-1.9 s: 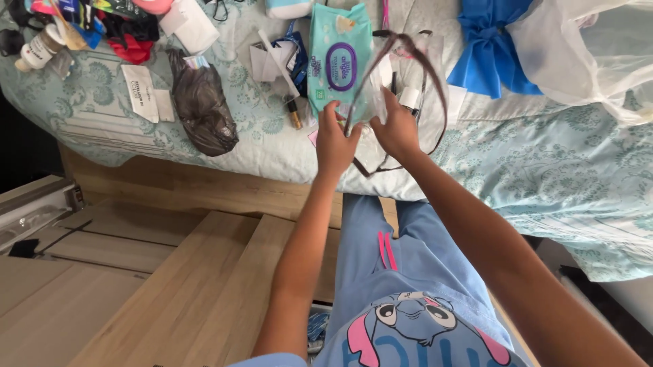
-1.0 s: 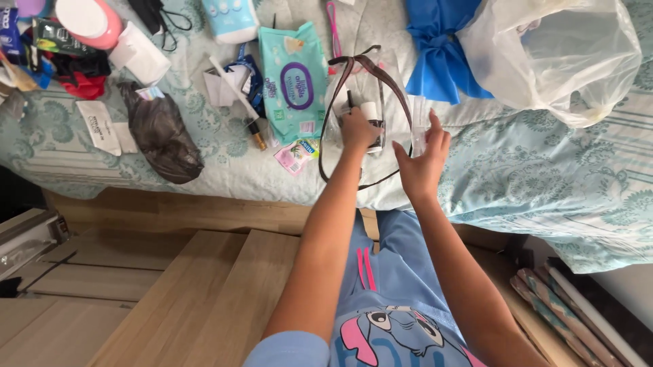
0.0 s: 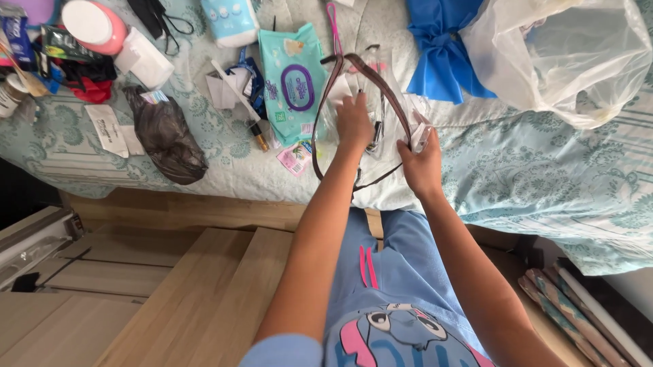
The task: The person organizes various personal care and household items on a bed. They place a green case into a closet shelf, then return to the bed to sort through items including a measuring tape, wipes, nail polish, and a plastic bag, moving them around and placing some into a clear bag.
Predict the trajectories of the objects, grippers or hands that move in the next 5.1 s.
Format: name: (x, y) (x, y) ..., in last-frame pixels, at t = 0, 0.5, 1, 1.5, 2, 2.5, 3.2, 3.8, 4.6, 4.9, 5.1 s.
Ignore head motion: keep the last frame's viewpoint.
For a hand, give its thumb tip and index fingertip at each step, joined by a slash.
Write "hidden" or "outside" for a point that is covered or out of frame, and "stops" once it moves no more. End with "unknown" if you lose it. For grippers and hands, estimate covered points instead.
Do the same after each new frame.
clear zip bag with brown trim: (363, 118) (362, 122) (362, 115) (376, 134) (362, 128) (365, 126) (357, 125) (368, 126) (396, 132) (399, 143) (406, 147)
clear plastic case: (418, 131) (418, 130) (421, 136) (424, 141) (425, 135) (423, 132) (417, 132) (422, 135) (453, 155) (455, 168) (457, 174)
bunch of nail polishes and white sachet: (365, 117) (382, 117) (382, 117) (382, 117) (382, 117) (376, 116) (362, 127) (338, 131) (233, 132) (228, 91) (216, 92)
small green and clear packet: hidden hidden (433, 123) (401, 9) stops
left hand: (364, 124)/(363, 101) (373, 122)/(363, 120) (434, 104)/(432, 127) (382, 64)/(394, 70) (362, 116)/(338, 95) (366, 100)/(349, 77) (372, 123)/(369, 126) (354, 118)/(356, 105) (220, 107)/(225, 114) (235, 98)/(211, 80) (294, 127)/(300, 105)
right hand: (399, 144)/(417, 113) (398, 144)/(414, 114) (395, 153)/(404, 134) (408, 149)/(416, 130) (407, 148)/(420, 121) (405, 147)/(416, 120) (400, 147)/(411, 121) (400, 150)/(419, 125) (435, 156)/(446, 146) (441, 165)/(440, 141) (451, 164)/(451, 156)

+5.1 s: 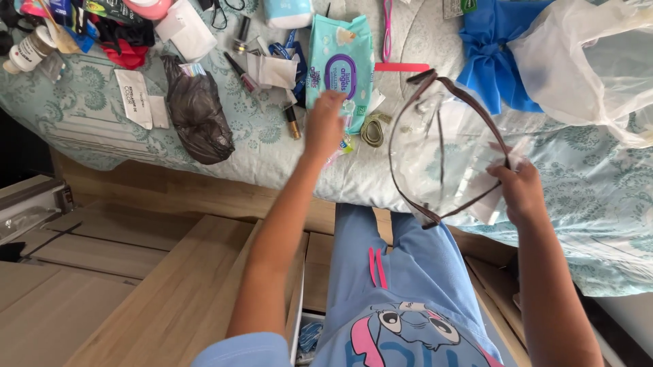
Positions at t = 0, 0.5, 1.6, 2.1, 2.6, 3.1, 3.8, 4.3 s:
clear zip bag with brown trim: (446, 148) (437, 151) (449, 181) (453, 178) (450, 138) (424, 117) (397, 105) (360, 19)
clear plastic case: (496, 178) (487, 181) (492, 203) (528, 192) (510, 184) (487, 174) (485, 149) (468, 160)
left hand: (333, 115)/(343, 93) (450, 65)/(446, 56) (395, 165)/(422, 165) (404, 153)/(402, 150) (396, 102)/(393, 115) (393, 111)/(396, 116) (348, 73)/(352, 68) outside
right hand: (490, 168)/(491, 160) (473, 180)/(475, 167) (486, 184)/(485, 169) (512, 151)/(490, 162) (501, 136)/(480, 150) (498, 164)/(472, 139) (494, 148)/(476, 134) (459, 169)/(464, 151)

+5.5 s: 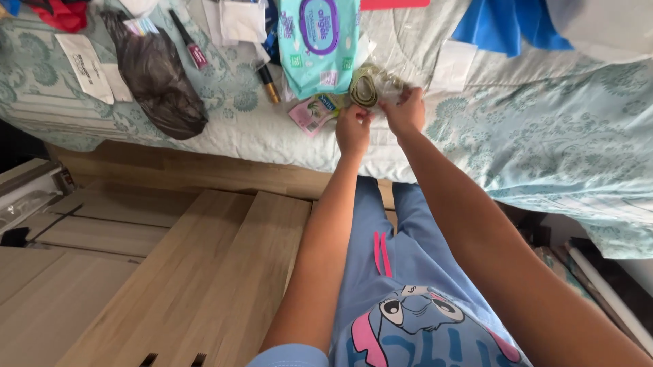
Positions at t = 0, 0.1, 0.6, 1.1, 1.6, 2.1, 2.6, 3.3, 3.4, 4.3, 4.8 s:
clear plastic case: (380, 110) (376, 114) (369, 149) (361, 150) (404, 124) (410, 130) (411, 129) (393, 133) stops
yellow-green measuring tape: (364, 89) (364, 89) (364, 89) (364, 89) (364, 89) (364, 89) (372, 85) (383, 80) (366, 94) (349, 104) (337, 113)
left hand: (372, 117)/(365, 116) (369, 120)/(363, 119) (356, 149)/(350, 152) (351, 155)/(340, 148) (376, 132)/(369, 130) (369, 133)/(364, 127) (382, 106)/(399, 74) (384, 84)/(385, 84) (374, 100)/(378, 105) (236, 81)/(233, 84) (102, 33)/(113, 31)
right hand: (377, 106)/(401, 99) (381, 107)/(395, 102) (381, 149)/(387, 145) (371, 160)/(377, 145) (384, 143)/(386, 136) (403, 144)/(406, 142) (402, 143)/(405, 148) (411, 104)/(414, 79) (404, 104)/(405, 72) (382, 69)/(379, 58) (368, 110)/(363, 90)

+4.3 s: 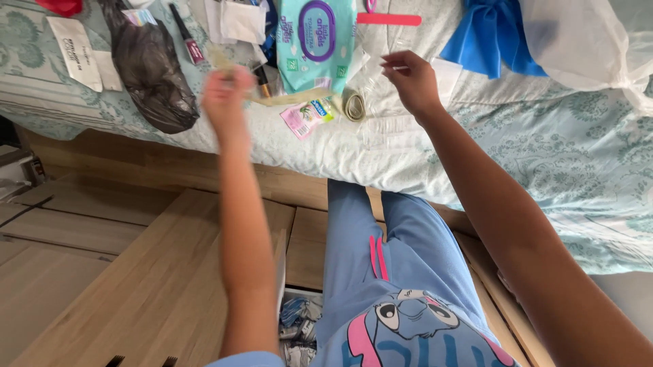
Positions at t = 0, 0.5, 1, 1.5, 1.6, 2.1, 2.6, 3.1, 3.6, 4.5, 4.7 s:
yellow-green measuring tape: (350, 105) (339, 112) stops
left hand: (245, 71)/(242, 74) (121, 7)/(130, 7) (134, 9)/(116, 1) (370, 134)/(369, 132) (360, 137)/(361, 132) (367, 144)/(361, 137) (362, 138)/(358, 118) (357, 135)/(353, 133) (395, 136)/(392, 136) (239, 131)/(205, 132) (248, 128)/(227, 125)
right hand: (385, 72)/(383, 62) (367, 112)/(364, 93) (364, 107)/(371, 104) (374, 149)/(383, 127) (374, 149)/(385, 127) (396, 133)/(390, 118) (381, 112)/(364, 107) (395, 104)/(390, 103) (416, 133)/(423, 129) (405, 109)/(407, 83) (400, 105)/(400, 85)

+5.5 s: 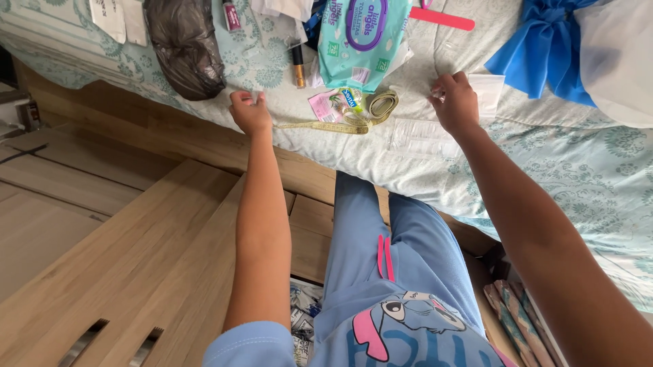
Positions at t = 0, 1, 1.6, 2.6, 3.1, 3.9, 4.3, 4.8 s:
left hand: (262, 94)/(248, 95) (265, 65)/(261, 62) (276, 84)/(265, 77) (278, 81)/(279, 73) (373, 50)/(426, 44) outside (567, 153)/(570, 134) (540, 155)/(537, 149)
right hand: (431, 99)/(435, 90) (455, 42)/(460, 21) (392, 85)/(402, 67) (396, 85)/(402, 83) (415, 52)/(416, 57) (525, 156)/(528, 152) (519, 170)/(515, 173) (505, 172)/(503, 173)

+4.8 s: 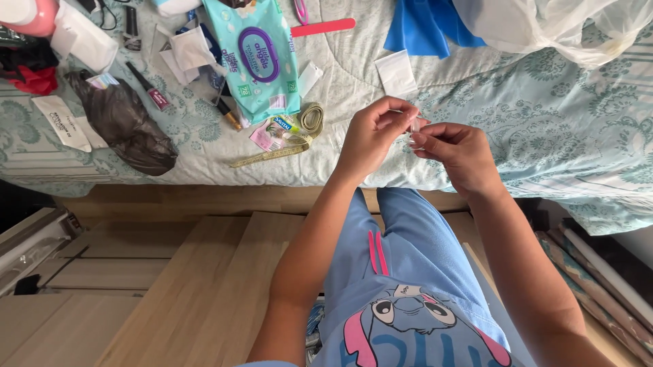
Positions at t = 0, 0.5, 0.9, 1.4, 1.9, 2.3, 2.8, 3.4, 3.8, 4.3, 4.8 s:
clear plastic case: (389, 132) (389, 132) (389, 132) (389, 132) (369, 131) (388, 131) (388, 132) (372, 131) (372, 131) (369, 134) (366, 134)
left hand: (418, 113)/(419, 107) (500, 43)/(491, 43) outside (418, 93)/(423, 79) (333, 132)/(335, 128) (367, 136)/(371, 118) (372, 125)/(379, 110) (349, 82)/(350, 85) (351, 50)/(348, 42) (368, 149)/(362, 151) (352, 131)/(347, 128)
right hand: (416, 136)/(419, 136) (466, 141)/(458, 142) (577, 173)/(571, 172) (487, 128)/(489, 142) (399, 128)/(401, 125) (402, 133)/(403, 125) (403, 142)/(404, 135) (385, 65)/(385, 45) (376, 50)/(378, 35) (382, 156)/(385, 139) (380, 156)/(377, 140)

